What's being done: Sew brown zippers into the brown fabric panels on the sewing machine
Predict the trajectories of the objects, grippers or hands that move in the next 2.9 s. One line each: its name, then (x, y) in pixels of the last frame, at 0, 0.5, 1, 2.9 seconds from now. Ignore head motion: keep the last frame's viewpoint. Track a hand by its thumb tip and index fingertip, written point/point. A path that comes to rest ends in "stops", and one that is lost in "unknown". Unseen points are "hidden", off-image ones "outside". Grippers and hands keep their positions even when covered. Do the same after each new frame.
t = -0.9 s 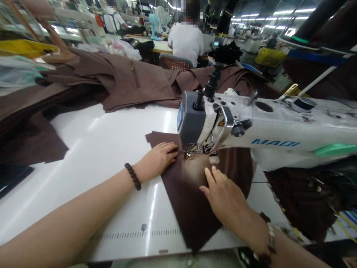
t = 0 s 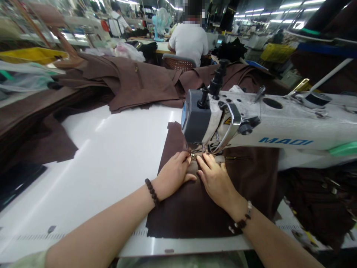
left hand: (196, 180)/(191, 161) (197, 175)/(193, 159) (197, 171)/(192, 159) unknown

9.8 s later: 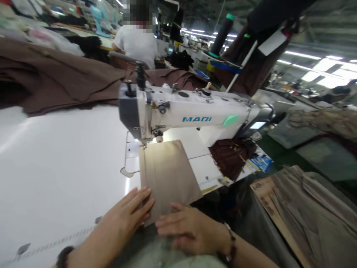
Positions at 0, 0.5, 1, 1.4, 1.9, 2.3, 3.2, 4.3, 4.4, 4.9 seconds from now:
beige pocket lining piece: (167, 175) (169, 173) (170, 171) (171, 169) (168, 181) (172, 178) (176, 179) (173, 175) (173, 174) (171, 176)
brown zipper: hidden hidden (231, 136) (148, 177) (149, 185) (153, 187) (153, 191) (154, 185) stops
right hand: (176, 241)/(161, 230) (233, 144)/(229, 142) (229, 140)/(225, 139) (161, 200)/(151, 205) (154, 172)/(148, 179) (154, 173)/(147, 164) (157, 180)/(148, 167) (156, 173)/(148, 161) (156, 173)/(148, 160) (152, 169)/(148, 162)

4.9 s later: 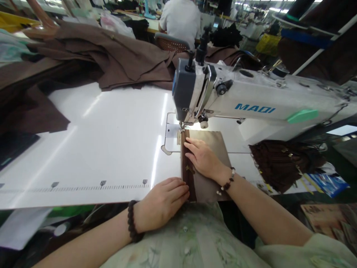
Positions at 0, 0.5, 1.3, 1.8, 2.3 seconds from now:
beige pocket lining piece: (206, 164) (205, 165) (204, 142) stops
brown zipper: (187, 167) (186, 167) (184, 153) (184, 152) (185, 150)
left hand: (187, 198)/(193, 195) (187, 199)/(191, 197) (69, 120)/(74, 118) outside (75, 104)/(88, 109)

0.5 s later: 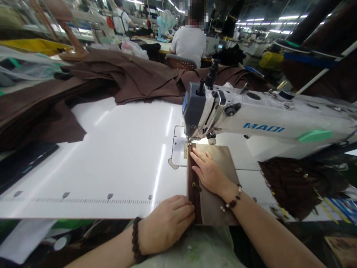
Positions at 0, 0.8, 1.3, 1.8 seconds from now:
beige pocket lining piece: (213, 182) (211, 157) stops
brown zipper: (194, 183) (190, 168) (191, 166) (191, 164)
left hand: (195, 221)/(199, 218) (89, 133)/(93, 131) outside (96, 119)/(106, 124)

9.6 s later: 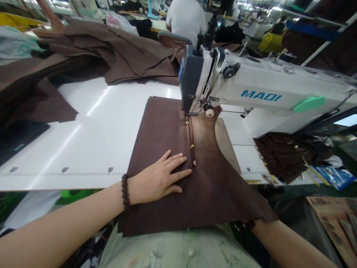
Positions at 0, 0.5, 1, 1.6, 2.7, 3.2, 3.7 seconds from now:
beige pocket lining piece: hidden hidden (225, 142) (225, 140) (221, 128) stops
brown zipper: hidden (192, 145) (192, 145) (192, 137) (189, 132) (189, 127) (188, 125)
brown fabric panel with pocket slit: (178, 164) (179, 163) (179, 160) (180, 158) (177, 142) (174, 131) (174, 130)
left hand: (182, 189)/(191, 172) (188, 187)/(193, 175) (189, 190)/(193, 174) (191, 190)/(195, 175) (187, 157)/(191, 149) (185, 143)/(190, 139) (184, 142)/(189, 137)

